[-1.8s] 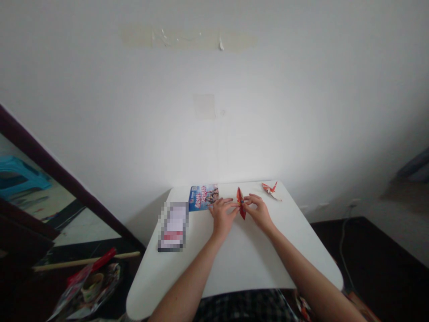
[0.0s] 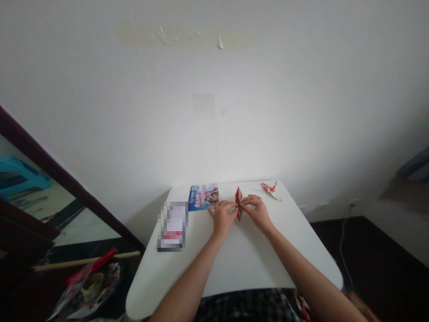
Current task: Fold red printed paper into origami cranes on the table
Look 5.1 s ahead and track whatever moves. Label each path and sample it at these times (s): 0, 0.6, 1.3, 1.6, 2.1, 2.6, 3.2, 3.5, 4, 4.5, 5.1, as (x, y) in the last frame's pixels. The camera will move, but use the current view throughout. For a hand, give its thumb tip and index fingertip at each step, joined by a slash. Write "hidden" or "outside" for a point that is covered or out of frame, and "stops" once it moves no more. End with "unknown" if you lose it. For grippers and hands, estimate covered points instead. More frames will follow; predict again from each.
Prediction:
folded red printed paper: (239, 203) (238, 203) (238, 205) (238, 205) (237, 210) stops
left hand: (237, 209)/(238, 206) (236, 208)/(236, 203) (234, 207)/(235, 203) (233, 207)/(234, 203) (234, 211)/(236, 207) (237, 214)/(238, 209) (237, 213)/(238, 205) (236, 211)/(236, 204) (237, 210)/(234, 199) (231, 206)/(228, 201) (233, 212)/(229, 216)
right hand: (240, 204)/(240, 207) (241, 204)/(241, 205) (241, 205)/(241, 205) (242, 205)/(242, 205) (242, 209)/(240, 208) (241, 210)/(240, 212) (242, 209)/(239, 211) (241, 211)/(239, 210) (242, 209)/(238, 209) (242, 208)/(240, 207) (249, 204)/(245, 201)

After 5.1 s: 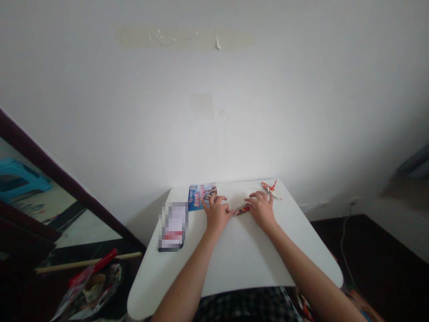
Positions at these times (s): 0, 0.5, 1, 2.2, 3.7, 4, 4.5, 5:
left hand: (233, 211)/(229, 216) (237, 214)/(235, 213) (237, 211)/(235, 212) (237, 212)/(237, 210) (238, 217)/(235, 208) stops
right hand: (249, 203)/(245, 201) (244, 205)/(245, 208) (242, 207)/(242, 209) (242, 209)/(242, 206) (243, 213)/(239, 207) (243, 218)/(239, 207) (242, 223)/(240, 206) (243, 220)/(239, 206)

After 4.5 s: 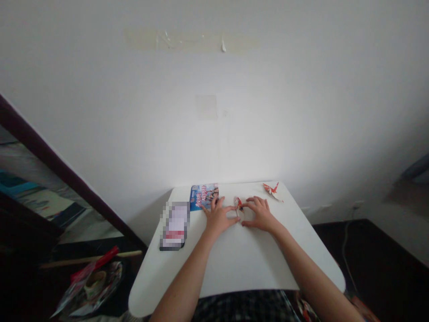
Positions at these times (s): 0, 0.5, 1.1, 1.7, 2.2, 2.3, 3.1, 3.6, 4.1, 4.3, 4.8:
left hand: (239, 220)/(236, 209) (239, 218)/(236, 210) (237, 214)/(236, 206) (238, 215)/(235, 207) (237, 212)/(234, 204) (238, 212)/(234, 204) (237, 212)/(231, 201) (236, 214)/(236, 207) (237, 214)/(235, 207) stops
right hand: (243, 225)/(241, 208) (244, 221)/(240, 208) (242, 215)/(240, 207) stops

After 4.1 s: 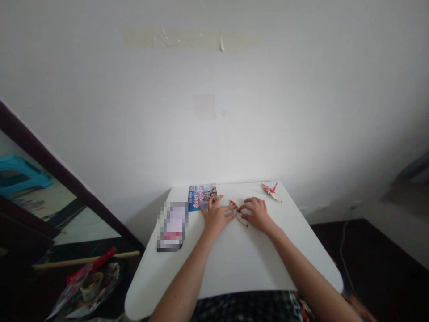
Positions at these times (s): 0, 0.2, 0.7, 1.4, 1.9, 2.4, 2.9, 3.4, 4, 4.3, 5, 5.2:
left hand: (235, 214)/(233, 208) (235, 214)/(233, 207) (235, 213)/(232, 204) (235, 213)/(230, 199) (234, 211)/(234, 207) (234, 208)/(233, 201) (234, 208)/(231, 198) (233, 210)/(233, 205) (234, 211)/(232, 209) stops

